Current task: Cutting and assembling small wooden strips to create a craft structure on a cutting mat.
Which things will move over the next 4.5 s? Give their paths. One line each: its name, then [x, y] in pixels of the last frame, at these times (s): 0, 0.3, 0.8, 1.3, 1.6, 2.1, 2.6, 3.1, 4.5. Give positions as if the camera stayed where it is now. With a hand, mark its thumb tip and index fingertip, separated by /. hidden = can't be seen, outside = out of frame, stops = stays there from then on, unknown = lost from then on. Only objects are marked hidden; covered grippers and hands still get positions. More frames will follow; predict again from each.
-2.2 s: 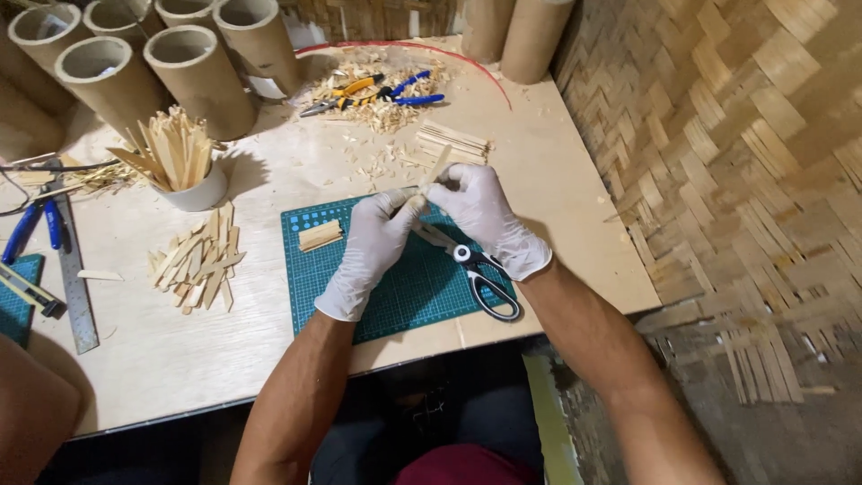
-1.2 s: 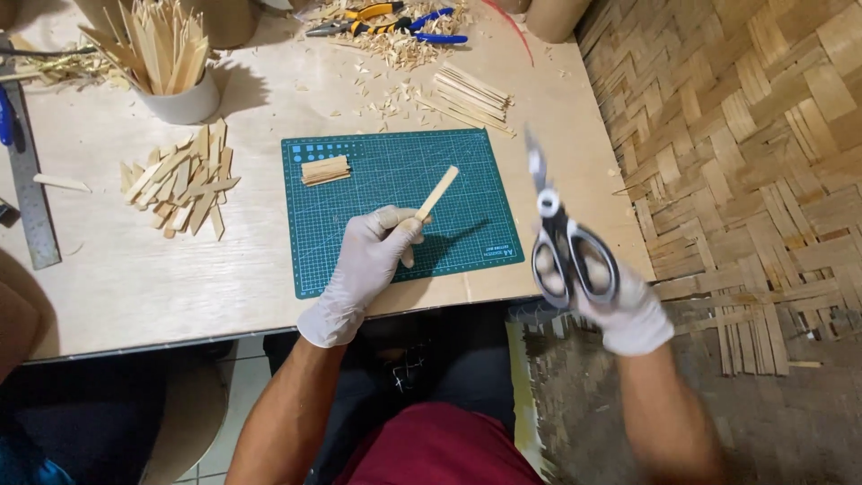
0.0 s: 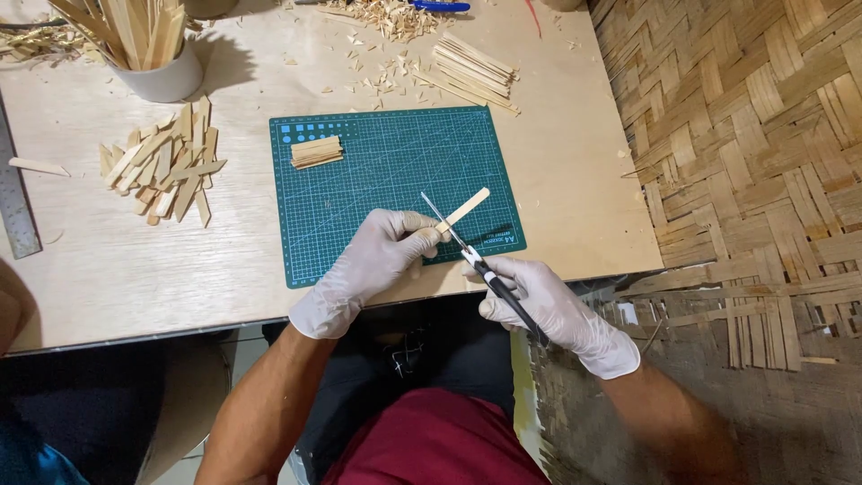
black and white scissors: [480, 265] [474, 262] [479, 253] [479, 239] [481, 236] [514, 194] [483, 192] stops
flat wooden craft stick: [459, 213] [456, 212] [455, 212] [451, 214] [451, 214] [393, 144] [331, 96] [349, 105] [401, 143]
short wooden strip with rounded end: hidden hidden hidden hidden hidden [382, 76] [382, 76] [381, 65] [406, 143]
left hand: [439, 235]/[448, 229] [439, 235]/[448, 230] [441, 231]/[443, 229] [441, 232]/[443, 233] [440, 228]/[441, 231] [391, 147]/[399, 150] [334, 103]/[336, 90] [358, 104]/[354, 103] [406, 154]/[398, 145]
right hand: [472, 309]/[468, 269] [463, 297]/[457, 279] [465, 287]/[474, 287] [459, 267]/[464, 276] [461, 269]/[469, 276] [496, 231]/[513, 199] [405, 90]/[402, 74] [374, 91]/[375, 53] [414, 132]/[404, 128]

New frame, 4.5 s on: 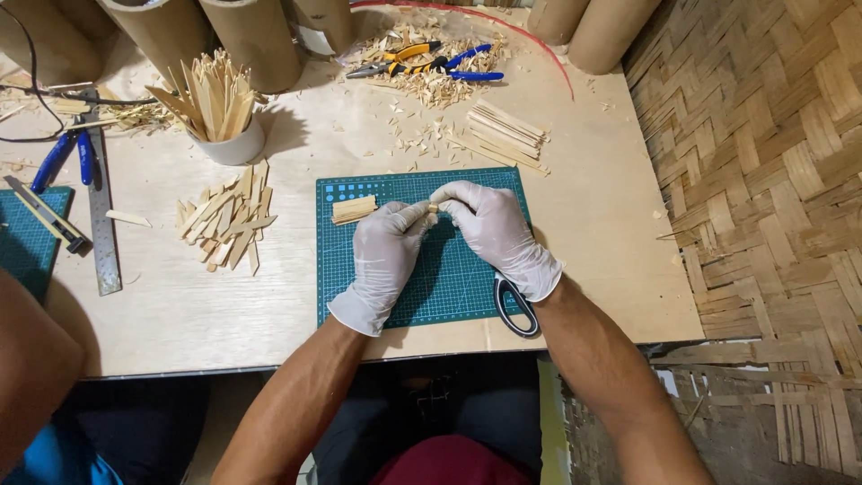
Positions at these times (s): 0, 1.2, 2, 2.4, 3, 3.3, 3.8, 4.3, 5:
flat wooden craft stick: [431, 207] [431, 213] [429, 213] [431, 217] [443, 229] [425, 220] [424, 224] [422, 226] [420, 237]
short wooden strip with rounded end: [435, 207] hidden [431, 212] [434, 216] [446, 228] [428, 220] [427, 224] [424, 226] [423, 236]
left hand: [435, 216]/[428, 208] [433, 221]/[427, 224] [431, 223]/[426, 222] [430, 227]/[424, 224] [457, 242]/[456, 235] [439, 218]/[435, 212] [439, 215]/[436, 208] [438, 219]/[433, 210] [428, 224]/[432, 216]
right hand: [442, 199]/[433, 196] [435, 216]/[432, 207] [433, 218]/[427, 204] [434, 213]/[430, 206] [443, 231]/[440, 216] [434, 248]/[426, 191] [428, 246]/[420, 189] [428, 242]/[415, 192] [418, 253]/[413, 201]

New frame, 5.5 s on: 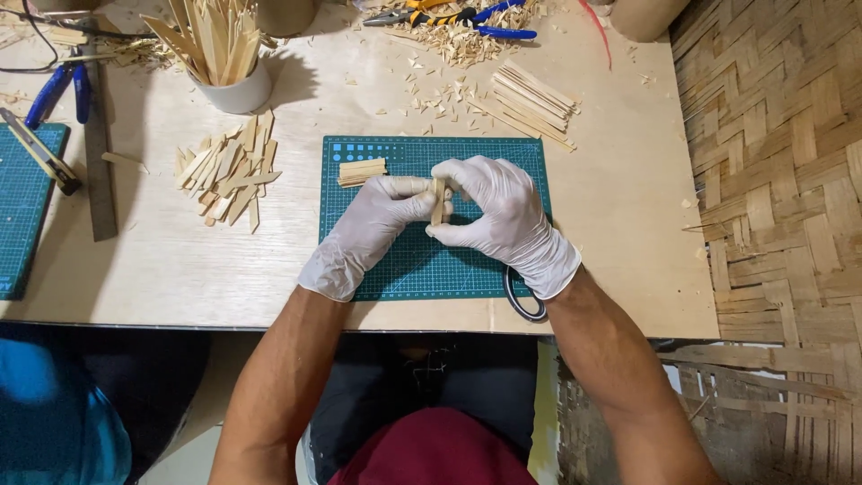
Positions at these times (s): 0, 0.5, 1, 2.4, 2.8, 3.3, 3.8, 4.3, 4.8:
flat wooden craft stick: [436, 202] [431, 194] [431, 200] [434, 197] [436, 199] [405, 162] [379, 165] hidden hidden
short wooden strip with rounded end: [440, 202] [433, 194] [435, 200] [437, 197] [439, 199] [407, 163] hidden hidden hidden
left hand: [444, 194]/[452, 185] [435, 190]/[441, 179] [443, 192]/[446, 183] [449, 193]/[448, 186] [449, 196]/[448, 187] [418, 170]/[411, 156] [380, 173]/[372, 170] [383, 172]/[370, 171] [370, 161]/[365, 159]
right hand: [431, 219]/[431, 171] [428, 224]/[432, 151] [427, 215]/[425, 162] [429, 218]/[428, 162] [435, 216]/[428, 175] [447, 201]/[485, 116] [509, 161]/[525, 101] [551, 132]/[546, 120] [530, 129]/[530, 132]

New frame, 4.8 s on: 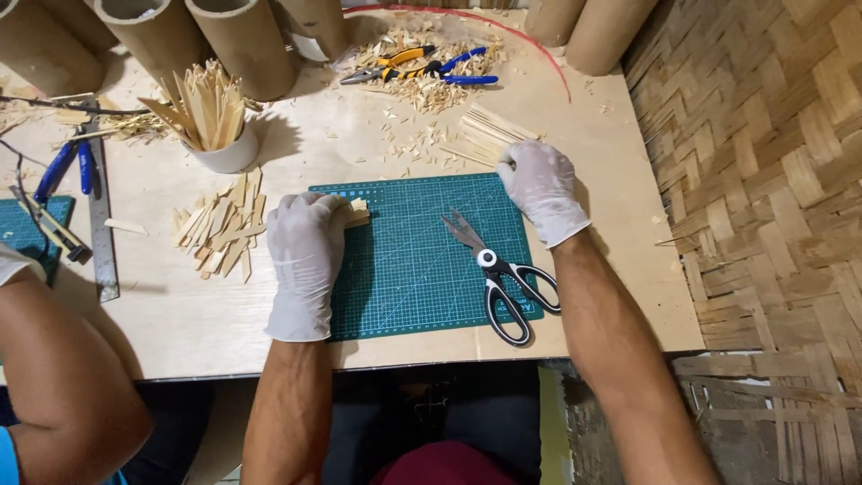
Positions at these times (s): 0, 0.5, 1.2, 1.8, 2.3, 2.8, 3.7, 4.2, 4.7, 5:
short wooden strip: [356, 207] [400, 210] [408, 217] [410, 218] [405, 218] hidden hidden hidden hidden hidden
flat wooden craft stick: [485, 156] [431, 176] [403, 188] [400, 187] [386, 191] [395, 205] [414, 216] [380, 210] [376, 201] [416, 219]
left hand: [351, 209]/[345, 209] [406, 205]/[403, 203] [412, 210]/[408, 205] [410, 213]/[406, 207] [405, 206]/[400, 205] [415, 220]/[409, 202] [427, 233]/[426, 224] [392, 211]/[399, 210] [403, 213]/[406, 208] [424, 235]/[426, 225]
right hand: [499, 166]/[500, 168] [444, 205]/[438, 199] [427, 223]/[421, 219] [415, 236]/[414, 224] [413, 238]/[415, 212] [418, 230]/[418, 218] [434, 233]/[429, 212] [415, 234]/[406, 228] [408, 242]/[404, 236] [422, 226]/[420, 207]

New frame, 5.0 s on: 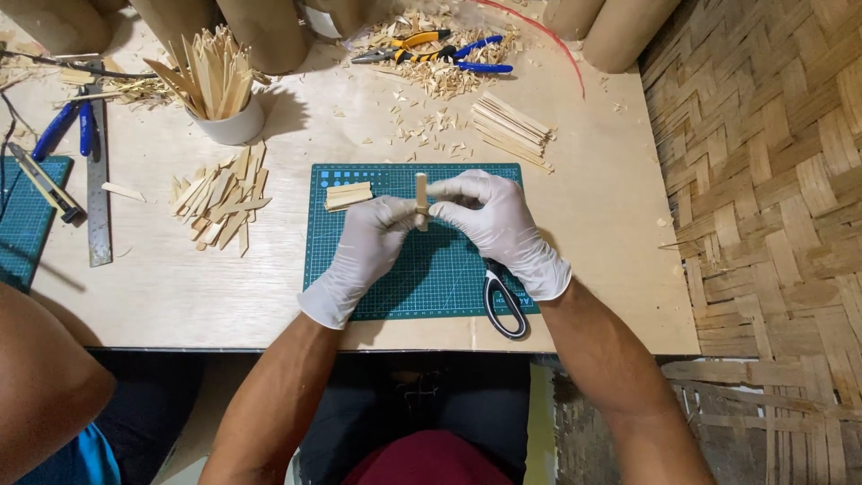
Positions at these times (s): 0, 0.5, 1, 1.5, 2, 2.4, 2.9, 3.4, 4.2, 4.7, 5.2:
black and white scissors: [490, 273] [490, 273] [490, 273] [490, 273] [490, 273] [490, 273] [490, 273] [490, 273] [481, 265] [561, 257] [538, 369]
flat wooden craft stick: [422, 201] [430, 201] [392, 187] [384, 186] [370, 179] [380, 182] [379, 176] [384, 164] [444, 184] [456, 197] [476, 219]
left hand: [428, 219]/[431, 208] [433, 222]/[434, 211] [420, 200]/[421, 200] [413, 196]/[418, 197] [396, 186]/[401, 192] [405, 189]/[405, 184] [402, 191]/[404, 193] [406, 185]/[409, 168] [436, 207]/[445, 204] [434, 216]/[445, 222] [455, 233]/[459, 251]
right hand: [428, 208]/[427, 189] [432, 208]/[428, 195] [429, 208]/[425, 197] [426, 197]/[426, 194] [411, 207]/[419, 186] [419, 205]/[421, 200] [412, 210]/[414, 199] [416, 201]/[416, 198] [481, 305]/[511, 239] [582, 285]/[562, 277] [552, 424]/[512, 366]

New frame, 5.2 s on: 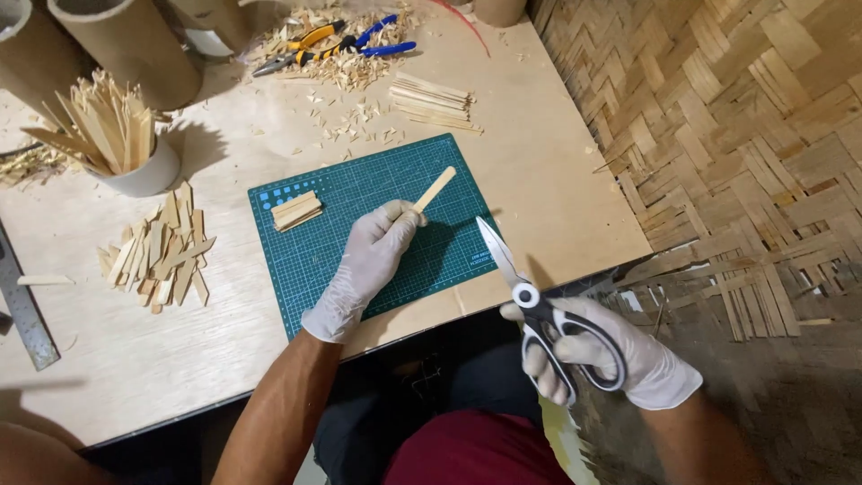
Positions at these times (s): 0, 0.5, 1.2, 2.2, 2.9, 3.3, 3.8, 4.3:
black and white scissors: [532, 304] [476, 260] [445, 239] [444, 244] [442, 246] [459, 228] [436, 233] [425, 239]
flat wooden craft stick: [431, 194] [415, 188] [422, 195] [432, 214] [431, 219] [379, 196] [343, 170] [352, 174]
left hand: [416, 213]/[425, 228] [401, 212]/[412, 223] [410, 217]/[419, 227] [421, 237]/[425, 245] [419, 240]/[424, 247] [376, 195]/[391, 200] [348, 178]/[351, 168] [365, 183]/[359, 179]
right hand: [557, 349]/[506, 315] [467, 295]/[463, 259] [436, 275]/[440, 251] [423, 267]/[438, 278] [430, 275]/[447, 280] [466, 255]/[469, 226] [465, 267]/[448, 225] [393, 170]/[399, 162]

